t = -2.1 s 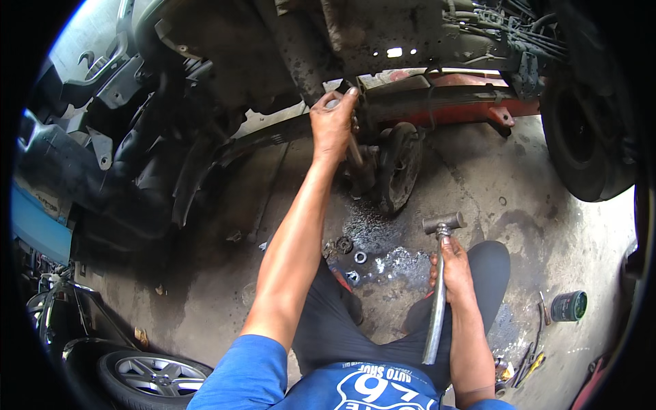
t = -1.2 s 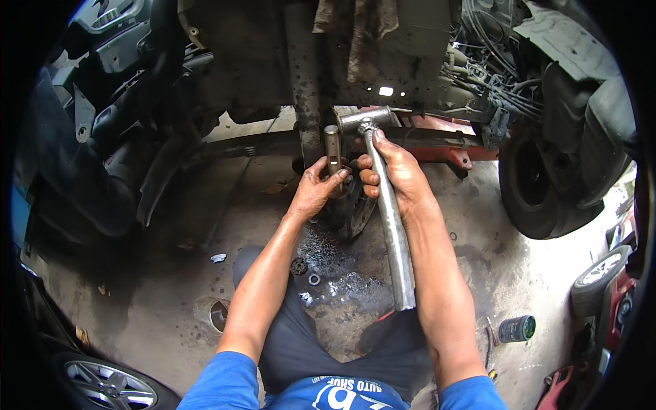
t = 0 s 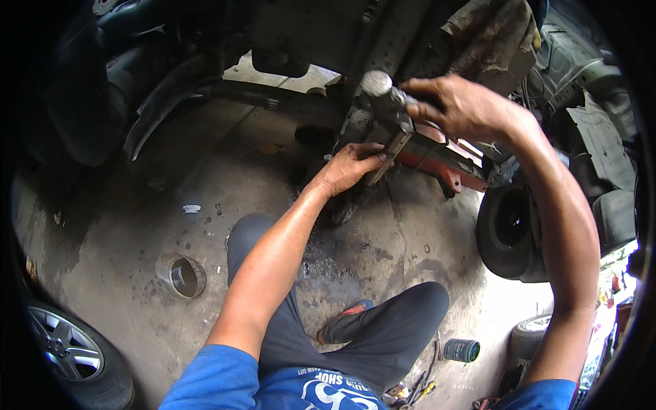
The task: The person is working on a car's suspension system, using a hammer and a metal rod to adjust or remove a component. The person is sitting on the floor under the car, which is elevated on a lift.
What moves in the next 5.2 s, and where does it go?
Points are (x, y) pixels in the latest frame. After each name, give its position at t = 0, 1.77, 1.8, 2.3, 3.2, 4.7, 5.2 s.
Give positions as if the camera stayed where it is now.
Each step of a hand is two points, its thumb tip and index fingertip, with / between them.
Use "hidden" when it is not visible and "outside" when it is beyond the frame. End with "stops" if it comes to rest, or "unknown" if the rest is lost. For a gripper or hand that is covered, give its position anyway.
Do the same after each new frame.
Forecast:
steel hammer with pipe handle: (415, 111) (451, 205) (449, 207) (453, 133) (458, 140) (434, 244) (422, 265)
left hand: (388, 158)/(392, 155) (372, 135)/(386, 143) (372, 136)/(385, 143) (383, 141)/(386, 151) (357, 129)/(366, 134) (417, 112)/(402, 110) (412, 103)/(393, 117)
right hand: (411, 110)/(407, 92) (467, 151)/(453, 157) (471, 154)/(458, 161) (446, 117)/(449, 103) (450, 130)/(453, 112) (459, 209)/(446, 211) (441, 232)/(429, 236)

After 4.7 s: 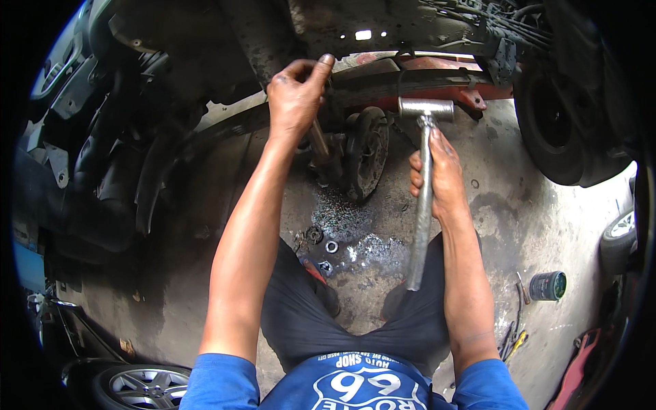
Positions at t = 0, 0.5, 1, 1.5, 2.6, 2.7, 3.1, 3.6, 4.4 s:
steel hammer with pipe handle: (425, 187) (437, 213) (435, 174) (333, 50) (352, 66) (337, 9) (343, 36) (370, 17) (363, 68)
notched steel kingpin: (314, 128) (316, 123) (309, 119) (313, 114) (306, 138) stops
left hand: (319, 64)/(313, 72) (310, 60)/(305, 84) (334, 106)/(326, 109) (344, 122)/(339, 116) (273, 123)/(290, 121) (276, 130)/(292, 128) (279, 134)/(291, 135) (283, 133)/(294, 134) (319, 163)/(348, 162)
right hand: (436, 132)/(424, 142) (442, 167)/(433, 177) (406, 145)/(412, 130) (304, 65)/(323, 43) (322, 78)/(335, 59) (294, 14)/(315, 5) (300, 41)/(315, 28) outside (336, 72)/(340, 48)

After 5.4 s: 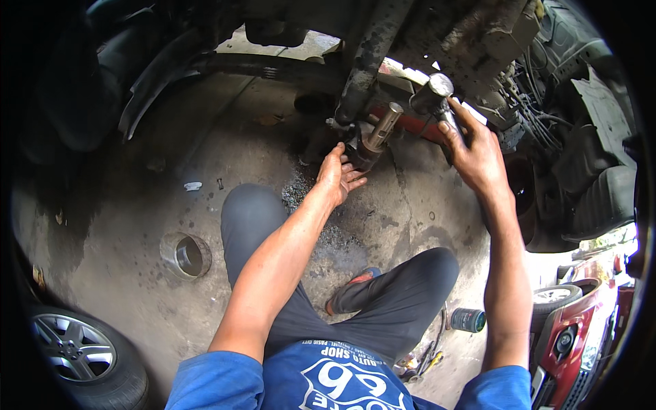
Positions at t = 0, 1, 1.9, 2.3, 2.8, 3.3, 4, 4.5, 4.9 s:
steel hammer with pipe handle: (458, 138) (444, 121) (431, 131) (518, 88) (541, 103) (545, 97) (442, 152) (459, 117) (560, 96)
left hand: (342, 142)/(350, 156) (339, 140)/(347, 157) (344, 137)/(354, 153) (349, 141)/(360, 152) (348, 142)/(360, 147) (347, 140)/(354, 151) (347, 138)/(363, 148) stops
right hand: (444, 128)/(450, 109) (425, 116)/(429, 94) (420, 118)/(425, 91) (496, 42)/(502, 23) (532, 42)/(531, 42) (531, 28)/(532, 29) (434, 135)/(436, 118) (448, 115)/(452, 103) (539, 44)/(542, 42)

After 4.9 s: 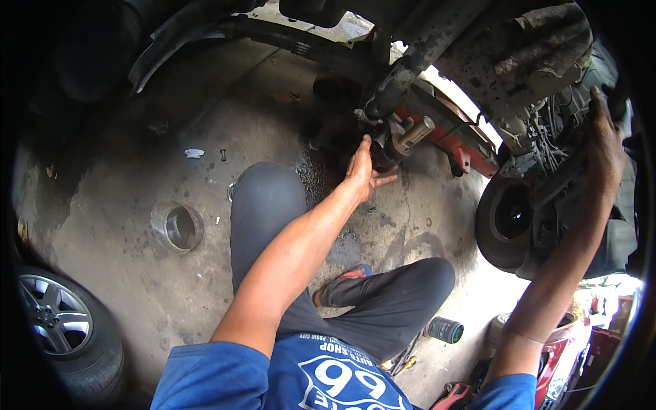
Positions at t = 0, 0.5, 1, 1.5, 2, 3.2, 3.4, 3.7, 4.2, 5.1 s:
steel hammer with pipe handle: (589, 149) (591, 136) (577, 148) (561, 120) (470, 178) (306, 224) (315, 221) (307, 231) (311, 228) (305, 224)
left hand: (367, 134)/(384, 147) (366, 135)/(383, 148) (363, 139)/(374, 153) (363, 137)/(373, 152) (359, 137)/(369, 151) (247, 100)/(240, 86) (249, 101)/(244, 88) (266, 100)/(262, 90) (265, 97)/(262, 88) (262, 97)/(263, 90)
right hand: (584, 98)/(587, 95) (578, 80)/(578, 72) (569, 105)/(571, 90) (549, 123)/(551, 100) (464, 188)/(471, 168) (316, 205)/(319, 210) (316, 199)/(314, 202) (315, 213)/(317, 216) (321, 207)/(325, 214) (311, 205)/(312, 209)

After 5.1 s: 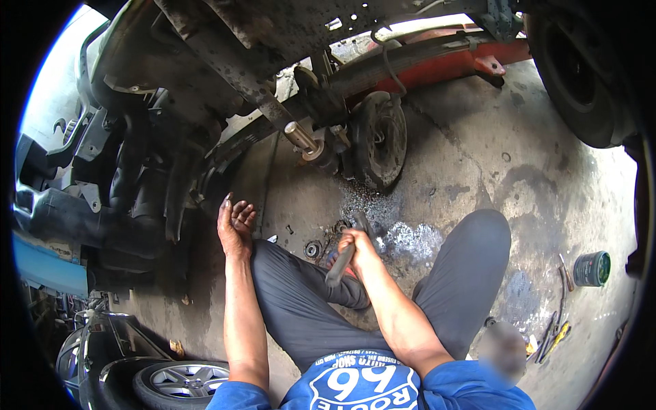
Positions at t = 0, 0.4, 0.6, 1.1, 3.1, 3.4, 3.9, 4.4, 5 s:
steel hammer with pipe handle: (348, 249) (350, 241) (357, 250) (353, 250) (351, 238) (339, 237) (348, 230) (344, 240) (337, 230)
right hand: (345, 231)/(348, 234) (338, 227)/(338, 227) (353, 231)/(355, 234) (356, 235)/(358, 237) (344, 224)/(345, 226) (329, 228)/(333, 234) (341, 219)/(343, 223) (340, 218)/(342, 220) (334, 221)/(338, 226)

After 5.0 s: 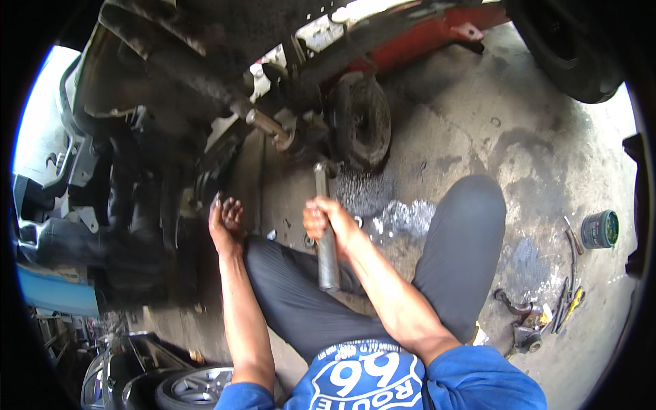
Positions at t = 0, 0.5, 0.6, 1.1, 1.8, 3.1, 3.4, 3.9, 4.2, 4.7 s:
steel hammer with pipe handle: (324, 215) (333, 227) (321, 222) (324, 217) (331, 220) (384, 243) (383, 245) (368, 234) (390, 275) hidden
left hand: (216, 201)/(220, 192) (213, 205)/(218, 195) (213, 206)/(218, 197) (214, 204)/(218, 195) (217, 200)/(221, 190) (233, 100)/(256, 100) (235, 99)/(254, 94) (236, 102)/(261, 100) (237, 114)/(275, 107) (249, 150)/(266, 164)
right hand: (320, 207)/(324, 212) (329, 207)/(331, 212) (319, 202)/(320, 211) (319, 211)/(324, 218) (317, 211)/(322, 217) (374, 256)/(380, 251) (375, 261)/(380, 255) (361, 256)/(361, 247) (555, 184)/(556, 159) (564, 264)/(570, 262)

